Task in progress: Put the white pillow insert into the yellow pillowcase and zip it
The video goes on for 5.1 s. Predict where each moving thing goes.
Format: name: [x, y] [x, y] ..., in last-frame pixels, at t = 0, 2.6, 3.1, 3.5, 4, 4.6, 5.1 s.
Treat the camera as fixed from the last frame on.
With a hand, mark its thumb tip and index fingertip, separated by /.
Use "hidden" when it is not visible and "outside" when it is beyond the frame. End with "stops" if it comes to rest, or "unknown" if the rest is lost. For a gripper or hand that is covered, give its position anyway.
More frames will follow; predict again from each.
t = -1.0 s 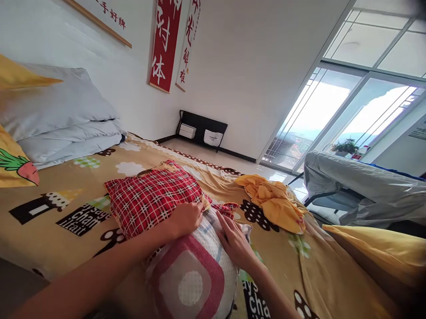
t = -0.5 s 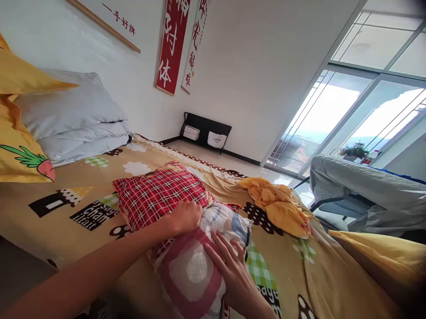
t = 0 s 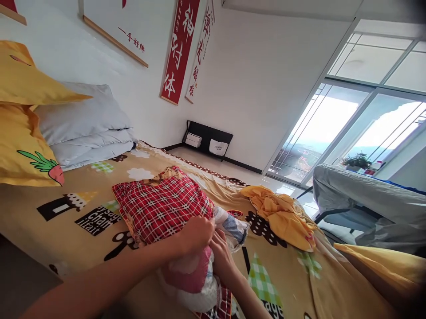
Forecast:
red plaid pillowcase: [165, 206] [159, 189] stops
white patterned pillow insert: [198, 257] [179, 222] [178, 227] [178, 226] [179, 220] [185, 214] [184, 215]
left hand: [208, 230]/[208, 230] [151, 210]/[150, 212] [146, 203]/[152, 198] [140, 205]/[141, 203] [140, 206]/[142, 205] [156, 211]/[147, 219] [143, 217]/[140, 219]
right hand: [208, 246]/[196, 230] [186, 226]/[174, 220] [176, 241]/[165, 235] [166, 248]/[153, 235] [172, 228]/[163, 219] [168, 222]/[163, 214] [173, 227]/[165, 209]

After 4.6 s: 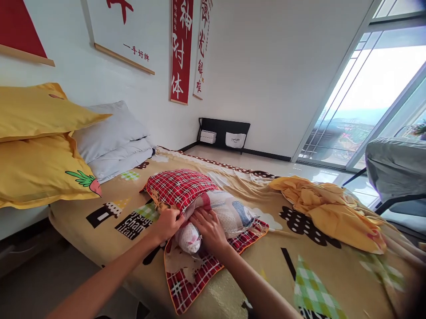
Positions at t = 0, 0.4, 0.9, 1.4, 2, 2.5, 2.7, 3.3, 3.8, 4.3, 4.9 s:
red plaid pillowcase: [182, 189] [182, 190] [182, 189] [181, 185] [181, 181] [179, 184] [178, 185] [175, 184] [171, 184] [168, 186] [167, 187]
white patterned pillow insert: [212, 216] [211, 216] [208, 220] [206, 198] [208, 209] [209, 212] [207, 214] [189, 227] [186, 228] [180, 233] [181, 235]
left hand: [183, 214]/[176, 223] [172, 221]/[169, 222] [170, 219]/[169, 221] unknown
right hand: [196, 225]/[189, 217] [201, 230]/[191, 212] [209, 224]/[198, 213] [202, 193]/[196, 184] [199, 211]/[200, 214] [189, 217]/[188, 216] [184, 230]/[182, 227] [215, 233]/[216, 201] [213, 231]/[208, 217] [193, 205]/[190, 199] [196, 205]/[189, 198]

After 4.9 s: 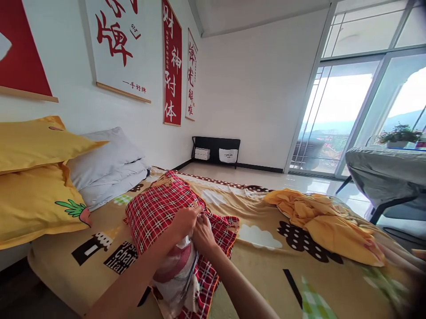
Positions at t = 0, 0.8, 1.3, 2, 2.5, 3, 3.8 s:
white patterned pillow insert: [178, 264] [185, 245] [189, 246] [194, 237] [192, 243] [190, 243] [180, 246]
left hand: [196, 215]/[200, 214] [194, 216]/[191, 221] [186, 219]/[186, 217] [200, 225]/[200, 227] [192, 220]/[191, 224] [195, 219]/[191, 225] [191, 220]/[187, 224]
right hand: [192, 228]/[186, 221] [190, 237]/[181, 226] [200, 244]/[189, 229] [184, 228]/[185, 229] [201, 246]/[190, 227] [206, 246]/[199, 221] [183, 242]/[179, 231]

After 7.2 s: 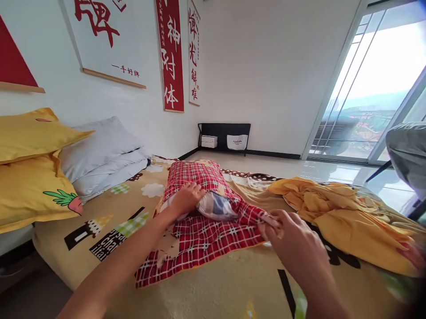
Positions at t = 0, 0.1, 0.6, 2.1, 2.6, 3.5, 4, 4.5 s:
red plaid pillowcase: [203, 222] [204, 212] [198, 232] [194, 224] [194, 225] [195, 231] [195, 227] [192, 226]
white patterned pillow insert: [206, 205] [208, 219] [197, 216] [197, 203] [197, 203] [197, 214] [198, 205] [196, 201]
left hand: [197, 196]/[199, 195] [199, 205]/[203, 204] [190, 245]/[198, 242] [171, 213]/[168, 217] [171, 208]/[172, 200] [182, 228]/[165, 237] [173, 204]/[171, 210] [172, 203]/[157, 214]
right hand: [264, 223]/[264, 218] [250, 227]/[245, 219] [214, 241]/[206, 231] [221, 214]/[225, 226] [225, 212]/[229, 210] [225, 212]/[227, 212] [221, 214]/[228, 233] [217, 214]/[223, 223]

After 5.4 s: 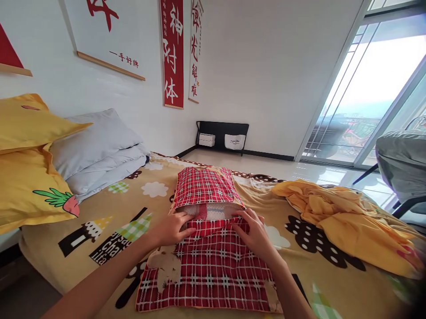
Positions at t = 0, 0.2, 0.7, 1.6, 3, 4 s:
white patterned pillow insert: [210, 212] [211, 212] [210, 212] [210, 211] [222, 204] hidden
left hand: [195, 228]/[196, 219] [196, 231]/[198, 221] [197, 231]/[198, 223] [195, 227]/[195, 219] [177, 192]/[173, 200] [189, 200]/[172, 211]
right hand: [233, 222]/[232, 216] [233, 222]/[232, 216] [233, 223]/[232, 217] [234, 223]/[232, 217] [254, 220]/[244, 214] [231, 223]/[233, 236]

